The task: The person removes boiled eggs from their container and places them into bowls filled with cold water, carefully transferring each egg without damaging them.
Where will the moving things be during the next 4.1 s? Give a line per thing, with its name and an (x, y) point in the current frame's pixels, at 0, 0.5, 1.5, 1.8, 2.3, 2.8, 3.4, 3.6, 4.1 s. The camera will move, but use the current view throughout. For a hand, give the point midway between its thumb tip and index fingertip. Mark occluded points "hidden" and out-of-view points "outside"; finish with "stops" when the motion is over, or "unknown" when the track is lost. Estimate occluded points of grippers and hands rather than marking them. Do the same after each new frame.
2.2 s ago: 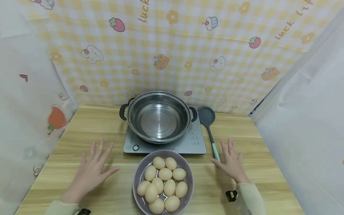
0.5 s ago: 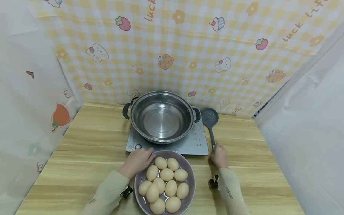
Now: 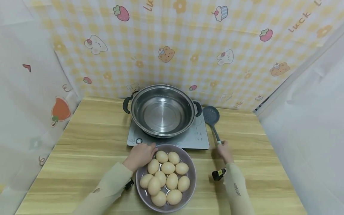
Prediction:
gray slotted spoon with mint handle: (215, 131) (239, 132) (202, 162) (202, 163) (201, 164) (198, 167) (198, 169) (200, 169) (202, 170)
beige egg: (174, 158) (174, 158) (174, 158) (174, 158) (174, 161) (171, 164) (168, 166) (167, 167) (166, 161)
right hand: (219, 145) (250, 155) (224, 178) (223, 176) (221, 177) (217, 180) (212, 179) (215, 180) (218, 181)

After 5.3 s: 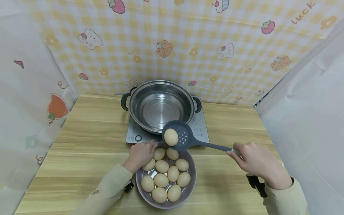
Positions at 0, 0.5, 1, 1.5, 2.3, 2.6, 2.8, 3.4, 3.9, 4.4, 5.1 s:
gray slotted spoon with mint handle: (209, 145) (203, 121) (196, 110) (194, 112) (194, 107) (198, 106) (202, 110) (206, 151) (204, 157) (204, 156) (204, 159)
beige egg: (171, 137) (168, 115) (166, 105) (165, 112) (173, 102) stops
beige egg: (173, 154) (173, 154) (173, 154) (173, 154) (173, 154) (173, 154) (173, 154) (173, 154) (175, 158) (177, 161) (177, 165)
right hand: (232, 156) (221, 130) (210, 120) (208, 120) (210, 117) (215, 119) (221, 125) (228, 162) (223, 163) (227, 165) (228, 168)

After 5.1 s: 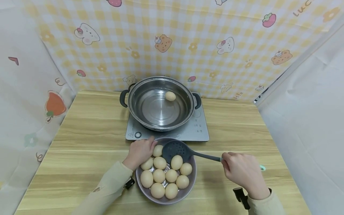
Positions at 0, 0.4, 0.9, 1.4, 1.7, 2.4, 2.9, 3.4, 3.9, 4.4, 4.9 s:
gray slotted spoon with mint handle: (204, 156) (204, 157) (203, 155) (204, 157) (206, 155) (210, 135) (206, 115) (200, 115) (196, 114) (201, 110) (208, 131)
beige egg: (177, 162) (178, 162) (178, 162) (167, 147) (169, 152) (174, 128) (173, 108) (170, 117) (164, 120) stops
right hand: (228, 165) (224, 167) (222, 160) (222, 162) (225, 160) (229, 143) (222, 122) (215, 120) (211, 115) (219, 115) (234, 138)

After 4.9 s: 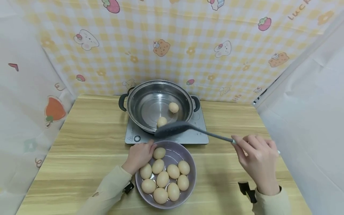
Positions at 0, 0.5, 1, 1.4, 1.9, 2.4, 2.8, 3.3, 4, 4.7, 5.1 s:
gray slotted spoon with mint handle: (206, 133) (206, 153) (203, 157) (203, 156) (201, 159) (201, 162) (203, 160) (203, 155) (206, 144) (201, 126) (196, 117)
beige egg: (173, 171) (173, 171) (173, 171) (174, 173) (173, 174) (170, 173) (167, 166) (176, 144) (181, 133) (176, 115) (172, 107)
right hand: (232, 139) (229, 156) (222, 156) (223, 156) (220, 159) (218, 161) (221, 160) (222, 155) (228, 146) (221, 127) (213, 117)

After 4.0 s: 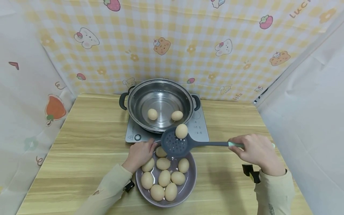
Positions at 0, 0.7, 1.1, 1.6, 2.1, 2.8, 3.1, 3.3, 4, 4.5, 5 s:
gray slotted spoon with mint handle: (206, 143) (202, 125) (197, 116) (190, 108) (192, 103) (196, 96) (206, 110) (210, 123) (199, 161) (195, 165) (193, 164)
beige egg: (182, 131) (176, 114) (172, 105) (170, 98) (156, 125) stops
right hand: (228, 145) (221, 126) (214, 116) (205, 110) (206, 107) (212, 101) (225, 118) (233, 133) (219, 164) (214, 165) (212, 165)

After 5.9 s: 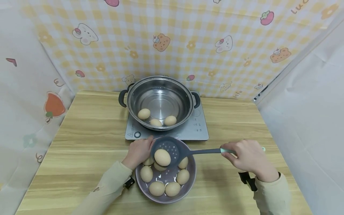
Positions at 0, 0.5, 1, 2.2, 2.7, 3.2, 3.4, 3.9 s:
gray slotted spoon with mint handle: (198, 152) (198, 134) (194, 114) (173, 94) (167, 88) (173, 88) (186, 93) (207, 133)
beige egg: (162, 157) (160, 136) (158, 112) (146, 100) (141, 109) stops
right hand: (220, 152) (221, 136) (214, 117) (188, 93) (180, 85) (192, 87) (205, 96) (236, 138)

